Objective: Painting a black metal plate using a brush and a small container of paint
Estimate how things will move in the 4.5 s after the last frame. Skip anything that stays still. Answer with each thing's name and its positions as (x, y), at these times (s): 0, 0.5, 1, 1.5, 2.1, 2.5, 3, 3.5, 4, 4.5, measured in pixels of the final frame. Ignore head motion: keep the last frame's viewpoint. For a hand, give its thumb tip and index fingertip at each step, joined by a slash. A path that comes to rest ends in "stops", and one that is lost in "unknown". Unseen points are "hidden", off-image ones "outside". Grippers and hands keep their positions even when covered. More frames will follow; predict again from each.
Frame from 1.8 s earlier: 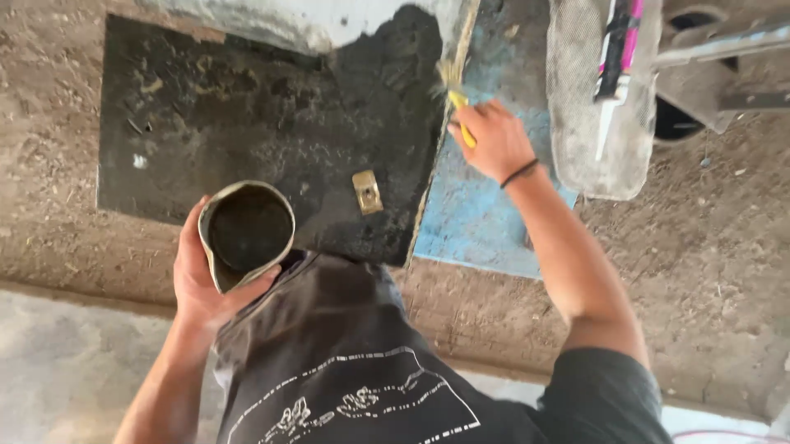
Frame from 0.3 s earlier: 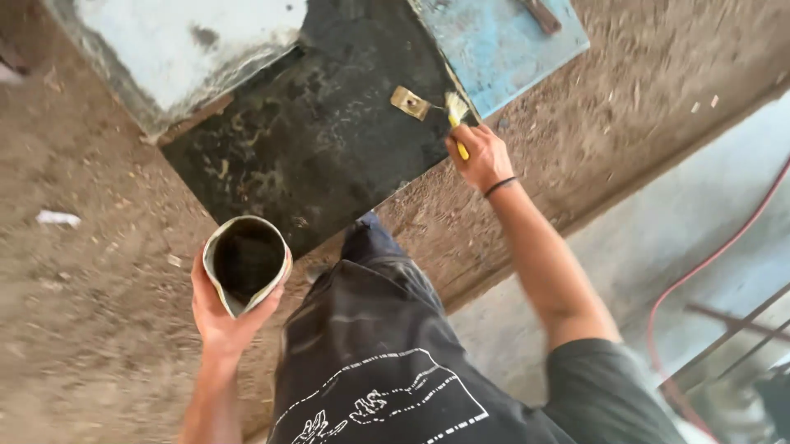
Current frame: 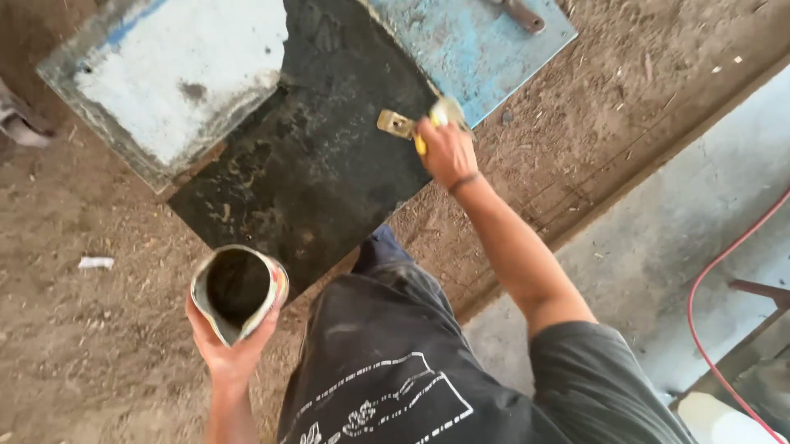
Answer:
small tin can with pinched spout: (238, 292) (255, 292) (142, 414) (39, 397) outside outside outside outside outside outside
yellow-handled paintbrush: (434, 125) (343, 169) (127, 436) (62, 364) (178, 178) (223, 175) (220, 189) (191, 178) (177, 161) (176, 152)
left hand: (279, 306)/(198, 282) (285, 314)/(211, 293) (173, 429)/(102, 405) (75, 419)/outside (4, 237)/outside outside outside outside outside outside
right hand: (421, 142)/(422, 134) (363, 151)/(367, 176) (124, 441)/(120, 432) (61, 364)/(89, 339) (185, 190)/(202, 191) (235, 181)/(242, 186) (223, 200)/(234, 204) (206, 190)/(216, 189) (190, 176)/(202, 176) (198, 159)/(207, 165)

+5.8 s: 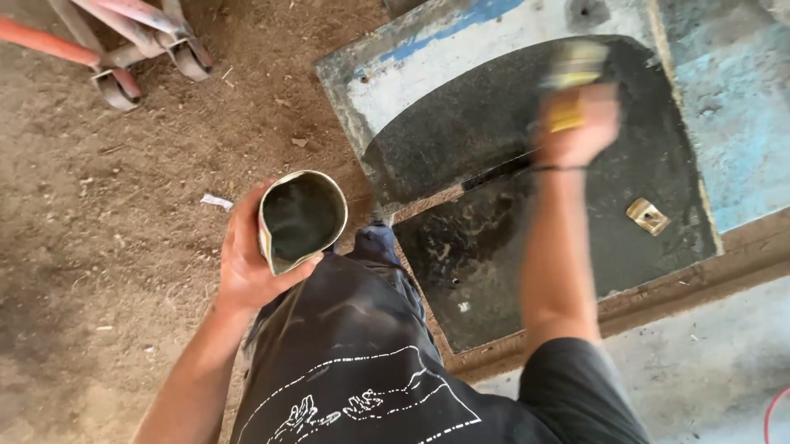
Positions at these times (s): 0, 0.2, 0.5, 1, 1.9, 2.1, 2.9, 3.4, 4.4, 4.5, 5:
small tin can with pinched spout: (302, 220) (297, 218) (287, 224) (285, 229) (262, 245) (243, 251) (233, 200) (222, 113) (196, 83) (197, 74) (232, 49)
yellow-handled paintbrush: (570, 86) (391, 164) (554, 75) (484, 128) (381, 132) (378, 127) (347, 89) (411, 78) (265, 116) (342, 115) (520, 89)
left hand: (318, 253)/(266, 190) (311, 253)/(257, 190) (305, 259)/(246, 197) (307, 259)/(248, 199) (291, 285)/(225, 225) (272, 288)/(199, 231) (259, 240)/(191, 179) (228, 159)/(188, 76) (184, 119)/(182, 36) (189, 109)/(177, 25) (239, 86)/outside
right hand: (559, 100)/(562, 107) (408, 170)/(420, 176) (531, 95)/(533, 101) (489, 141)/(493, 154) (392, 146)/(404, 139) (390, 138)/(398, 128) (359, 100)/(362, 97) (407, 88)/(412, 84) (266, 135)/(279, 127) (342, 130)/(355, 122) (502, 103)/(502, 119)

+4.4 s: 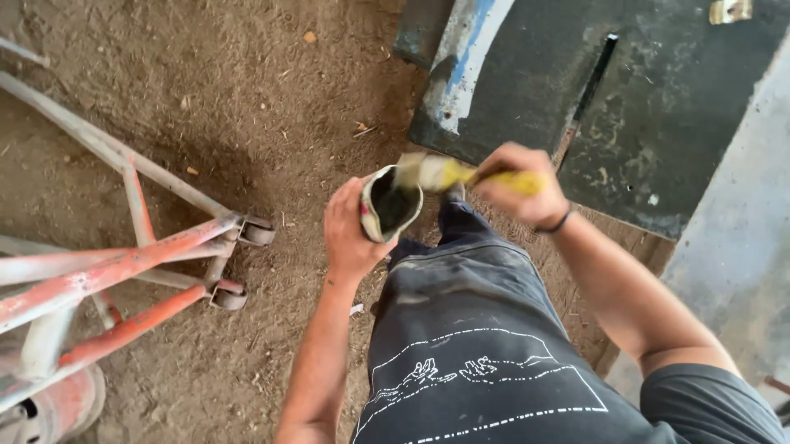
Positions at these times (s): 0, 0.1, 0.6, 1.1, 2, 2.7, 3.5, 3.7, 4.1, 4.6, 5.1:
small tin can with pinched spout: (391, 202) (384, 198) (397, 160) (406, 142) (396, 165) (403, 162) (423, 158) (413, 159) (426, 144) (438, 129) (436, 118)
yellow-handled paintbrush: (465, 175) (502, 131) (552, 12) outside outside outside outside outside outside outside outside
left hand: (400, 232)/(364, 182) (394, 225)/(354, 179) (412, 181)/(365, 146) (424, 169)/(376, 126) (420, 182)/(363, 155) (428, 177)/(370, 153) (451, 175)/(391, 143) (446, 176)/(382, 150) (456, 164)/(395, 128) (460, 159)/(408, 111) (455, 153)/(407, 101)
right hand: (480, 185)/(479, 174) (512, 139)/(514, 127) (546, 34)/(557, 44) (544, 22)/(555, 14) (523, 0)/(532, 4) outside outside outside outside outside outside

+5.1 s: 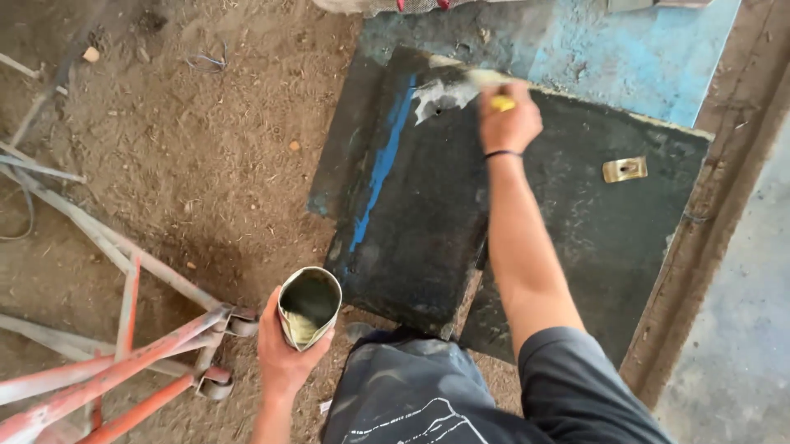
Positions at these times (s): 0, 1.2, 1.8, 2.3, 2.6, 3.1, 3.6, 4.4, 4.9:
small tin can with pinched spout: (309, 306) (338, 304) (323, 327) (310, 322) (312, 317) (314, 313) (314, 317) (287, 326) (307, 314)
yellow-handled paintbrush: (494, 90) (371, 301) (381, 299) (495, 124) (495, 114) (464, 87) (445, 75) (504, 108) (576, 194)
left hand: (328, 336)/(277, 296) (349, 328)/(307, 286) (336, 336)/(296, 303) (329, 337)/(276, 311) (331, 333)/(279, 308) (334, 331)/(279, 303) (332, 338)/(278, 309) (311, 352)/(253, 322) (326, 340)/(281, 299)
right hand: (481, 95)/(493, 102) (378, 319)/(382, 307) (394, 292)/(397, 287) (487, 135)/(492, 140) (490, 122)/(495, 126) (461, 96)/(472, 103) (443, 78)/(455, 80) (501, 107)/(515, 120) (566, 201)/(576, 216)

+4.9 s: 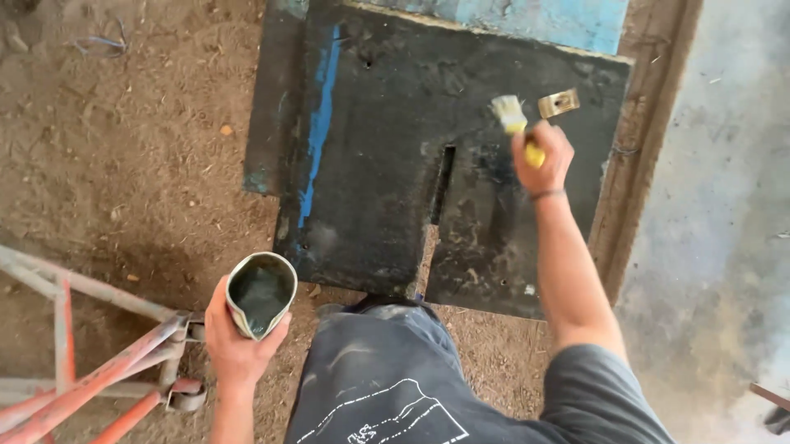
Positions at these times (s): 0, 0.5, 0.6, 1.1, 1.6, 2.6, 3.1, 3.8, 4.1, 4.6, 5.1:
small tin can with pinched spout: (260, 294) (283, 311) (273, 334) (227, 403) (284, 423) (346, 393) (331, 382) (369, 376) (453, 379) (583, 368) (618, 288)
yellow-handled paintbrush: (518, 130) (497, 256) (531, 266) (483, 313) (503, 329) (467, 339) (551, 368) (538, 341) (601, 327) (649, 237) (646, 194)
left hand: (286, 317)/(227, 283) (295, 340)/(253, 297) (289, 359)/(245, 316) (245, 433)/(201, 388) outside/(266, 404) (351, 421)/(326, 375) (339, 409)/(319, 358) (371, 410)/(355, 354) (464, 406)/(438, 363) (593, 395)/(564, 347) (632, 320)/(593, 273)
right hand: (509, 138)/(520, 152) (496, 273)/(504, 279) (520, 274)/(525, 283) (478, 330)/(482, 331) (504, 339)/(512, 337) (472, 356)/(474, 355) (544, 368)/(548, 374) (538, 351)/(549, 347) (612, 332)/(618, 328) (652, 242)/(658, 240) (652, 188)/(659, 194)

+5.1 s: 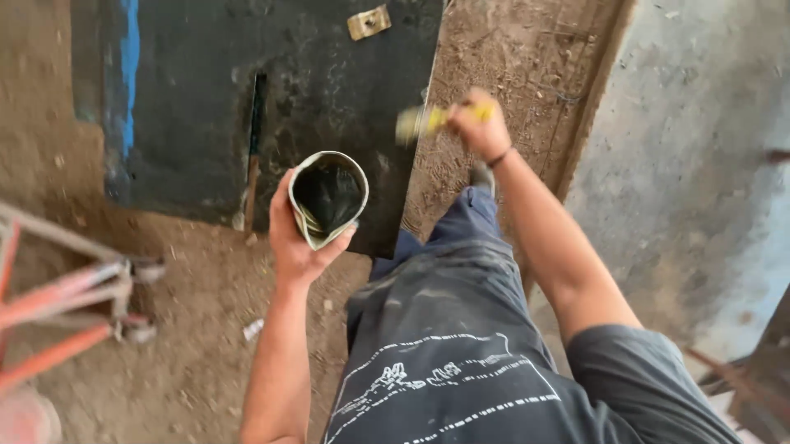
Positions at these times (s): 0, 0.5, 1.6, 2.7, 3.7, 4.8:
small tin can with pinched spout: (327, 197) (363, 204) (417, 154) (447, 113) (469, 107) (474, 20)
yellow-handled paintbrush: (442, 118) (450, 115) (481, 22) (474, 54) (477, 34) outside
left hand: (349, 231)/(289, 179) (413, 202)/(334, 207) (461, 167)/(379, 159) (490, 129)/(411, 107) (511, 124)/(433, 95) (472, 48)/outside
right hand: (447, 112)/(456, 118) (453, 108)/(460, 107) (481, 37)/(494, 34) (477, 70)/(488, 69) (479, 56)/(481, 46) outside

